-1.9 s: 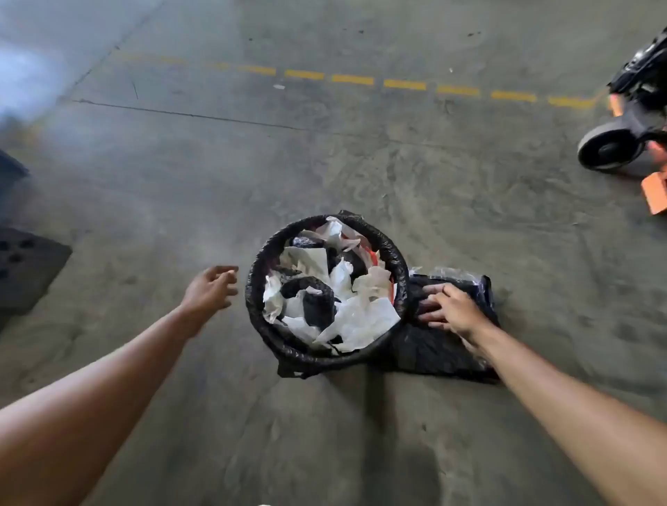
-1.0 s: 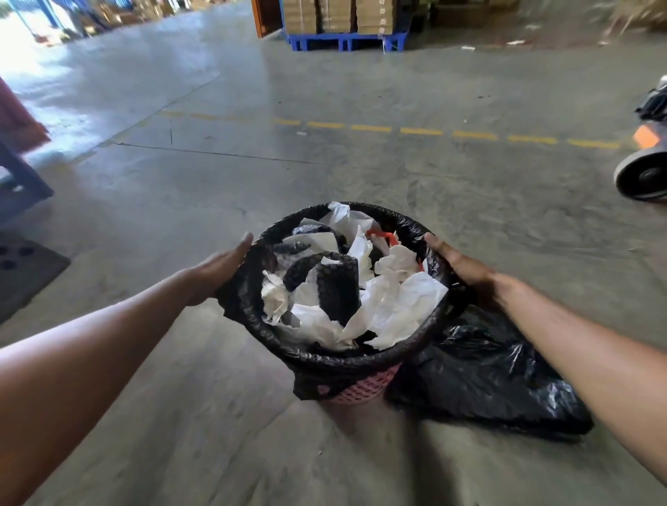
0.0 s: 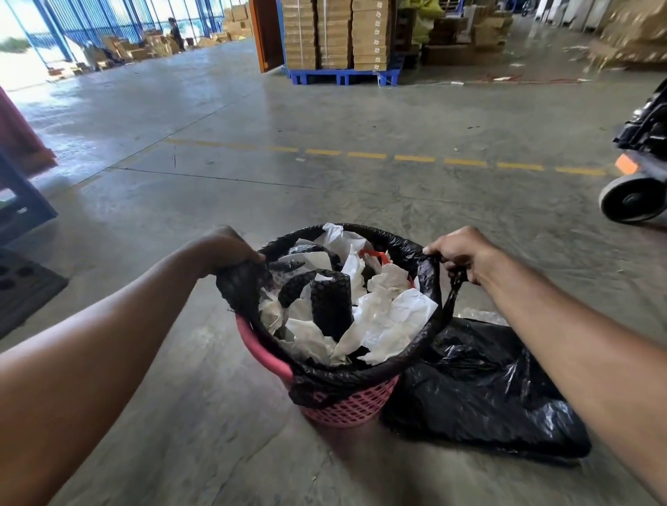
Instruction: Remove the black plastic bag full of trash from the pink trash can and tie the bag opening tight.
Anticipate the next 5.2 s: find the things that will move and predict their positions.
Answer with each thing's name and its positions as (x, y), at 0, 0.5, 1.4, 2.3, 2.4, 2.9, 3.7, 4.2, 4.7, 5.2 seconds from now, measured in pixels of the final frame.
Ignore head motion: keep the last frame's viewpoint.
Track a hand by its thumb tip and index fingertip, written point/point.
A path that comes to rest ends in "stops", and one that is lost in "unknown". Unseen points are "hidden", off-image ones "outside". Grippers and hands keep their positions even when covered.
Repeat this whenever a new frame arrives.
black bag full of trash: (339, 310) (338, 306) (339, 306) (331, 298) (334, 296) (344, 313) (338, 305) (329, 314) (340, 313) (338, 314)
left hand: (265, 262)/(248, 268) (244, 244)/(241, 243) (223, 299)/(217, 305) (220, 190)/(227, 200) (243, 168)/(244, 180) (382, 250)/(373, 248) (340, 202)/(347, 218) (347, 209)/(338, 232) (336, 258)/(341, 252) (328, 232)/(322, 231)
right hand: (422, 254)/(432, 253) (418, 241)/(431, 240) (466, 316)/(479, 323) (436, 174)/(440, 185) (429, 168)/(433, 181) (334, 210)/(343, 208) (373, 205)/(368, 204) (352, 257)/(359, 259) (353, 223)/(332, 221) (356, 228)/(347, 236)

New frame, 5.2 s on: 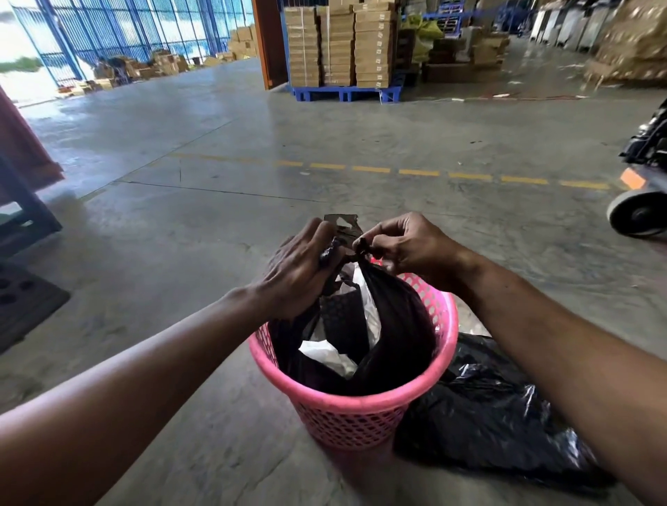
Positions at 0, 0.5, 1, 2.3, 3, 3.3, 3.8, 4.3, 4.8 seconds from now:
left hand: (342, 247)/(335, 246) (322, 276)/(330, 278) (284, 320)/(284, 319) (343, 252)/(357, 265) (338, 270)/(340, 273) (341, 272)/(350, 271) (333, 281)/(334, 277) (355, 288)/(353, 280) (319, 285)/(327, 279)
right hand: (370, 244)/(361, 251) (386, 271)/(379, 273) (415, 304)/(406, 296) (384, 278)/(376, 272) (360, 302)/(359, 281) (363, 269)/(347, 245) (355, 290)/(338, 271) (341, 277)/(349, 277) (389, 283)/(377, 270)

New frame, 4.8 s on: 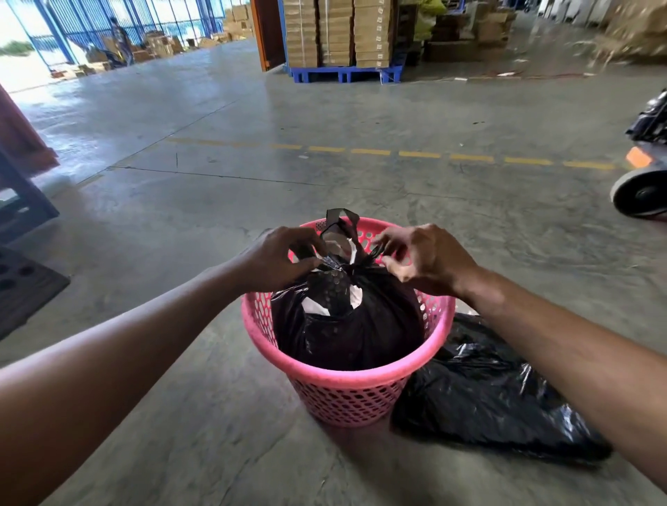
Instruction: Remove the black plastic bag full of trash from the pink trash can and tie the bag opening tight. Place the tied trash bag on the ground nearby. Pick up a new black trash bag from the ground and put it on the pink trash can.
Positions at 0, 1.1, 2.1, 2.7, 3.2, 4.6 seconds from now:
black bag full of trash: (347, 318) (289, 139) (28, 406) outside outside hidden
pink mesh trash can: (347, 365) (347, 365) (347, 365) (347, 365) hidden (358, 304)
empty black trash bag: (490, 396) (490, 396) hidden hidden hidden (484, 383)
left hand: (315, 264)/(324, 258) outside outside outside outside (433, 374)/(415, 362)
right hand: (386, 261)/(374, 249) (411, 153)/(407, 143) (30, 417)/(97, 286) outside outside (537, 405)/(593, 408)

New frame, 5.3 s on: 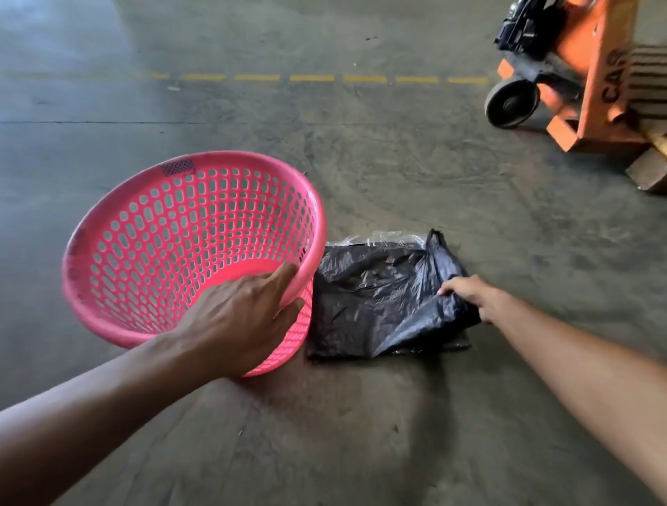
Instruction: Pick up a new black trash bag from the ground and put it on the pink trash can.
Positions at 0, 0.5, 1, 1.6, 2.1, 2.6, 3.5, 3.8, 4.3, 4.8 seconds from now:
pink mesh trash can: (208, 259) (196, 286) stops
empty black trash bag: (394, 299) (420, 74) (179, 31) (229, 291) (201, 242) (180, 280) (205, 331) (209, 325) (225, 297) (213, 292)
left hand: (306, 305)/(290, 294) (303, 239)/(295, 232) (56, 78)/(110, 108) (181, 253)/(169, 262) (113, 164)/(100, 161) outside (52, 393)/(49, 370) (16, 388)/(43, 381) (77, 359)/(42, 260) (30, 306)/(66, 262)
right hand: (434, 300)/(443, 300) (423, 27)/(412, 38) outside/(235, 14) (255, 266)/(263, 255) (265, 172)/(265, 163) (328, 257)/(332, 228) (331, 327)/(330, 313) (379, 302)/(366, 292) (348, 287)/(353, 228) (327, 194)/(328, 205)

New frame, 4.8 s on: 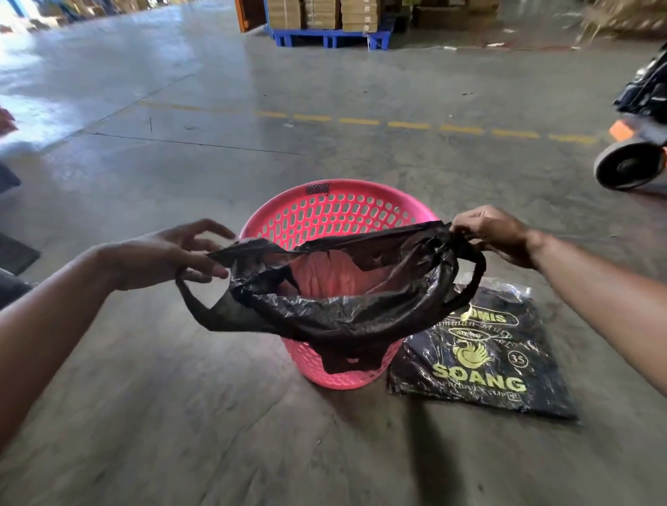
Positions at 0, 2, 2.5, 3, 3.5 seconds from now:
pink mesh trash can: (342, 282) hidden hidden (336, 328) (336, 316)
empty black trash bag: (339, 297) hidden hidden (337, 287) (336, 268)

